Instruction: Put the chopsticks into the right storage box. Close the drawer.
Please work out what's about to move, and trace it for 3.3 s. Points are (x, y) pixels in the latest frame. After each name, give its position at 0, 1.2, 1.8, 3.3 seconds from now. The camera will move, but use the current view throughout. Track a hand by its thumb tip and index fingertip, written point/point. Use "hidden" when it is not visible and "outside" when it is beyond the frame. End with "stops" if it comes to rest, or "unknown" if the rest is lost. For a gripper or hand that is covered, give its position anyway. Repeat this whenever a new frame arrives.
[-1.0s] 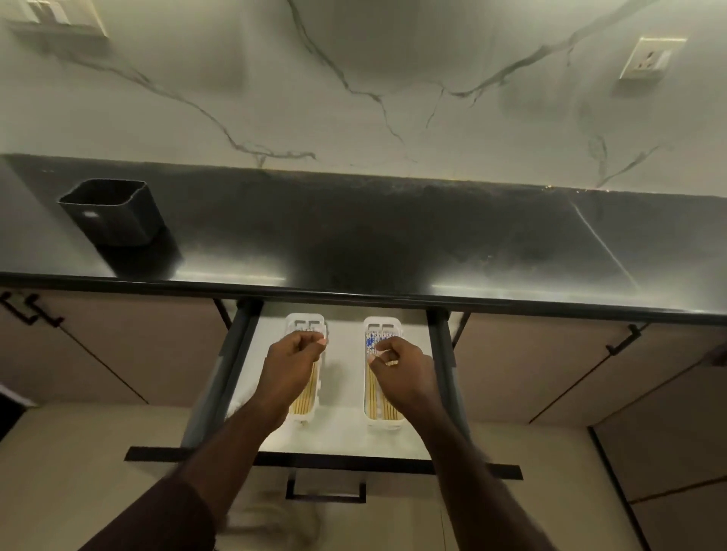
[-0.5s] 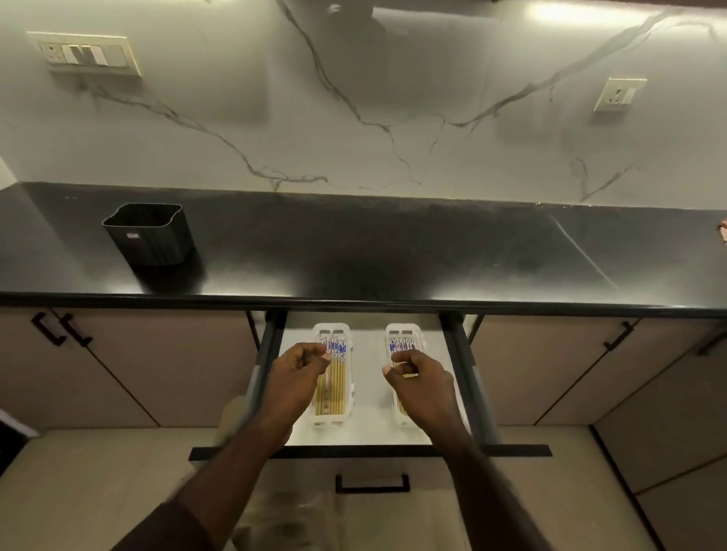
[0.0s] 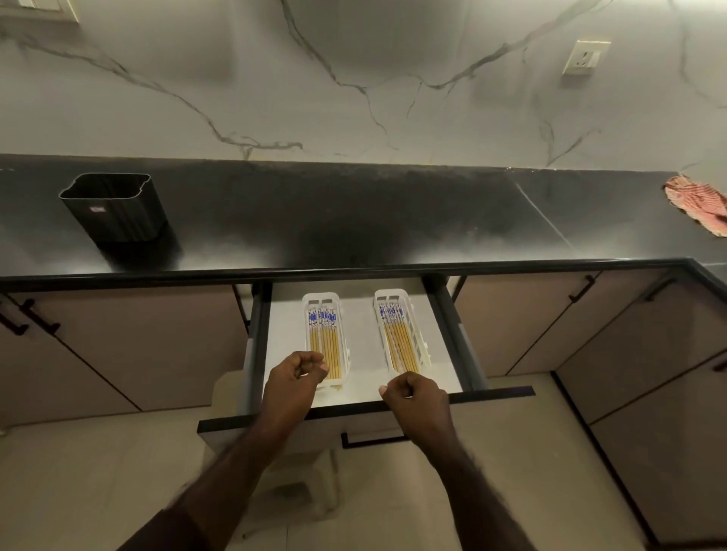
white drawer with black handle: (363, 359) (363, 360) (365, 335) (358, 302)
left hand: (322, 364)/(322, 359) (319, 414)/(324, 428) (326, 352)/(333, 364) (335, 297)/(339, 302)
right hand: (384, 384)/(390, 388) (382, 435)/(385, 438) (371, 380)/(374, 385) (354, 307)/(351, 316)

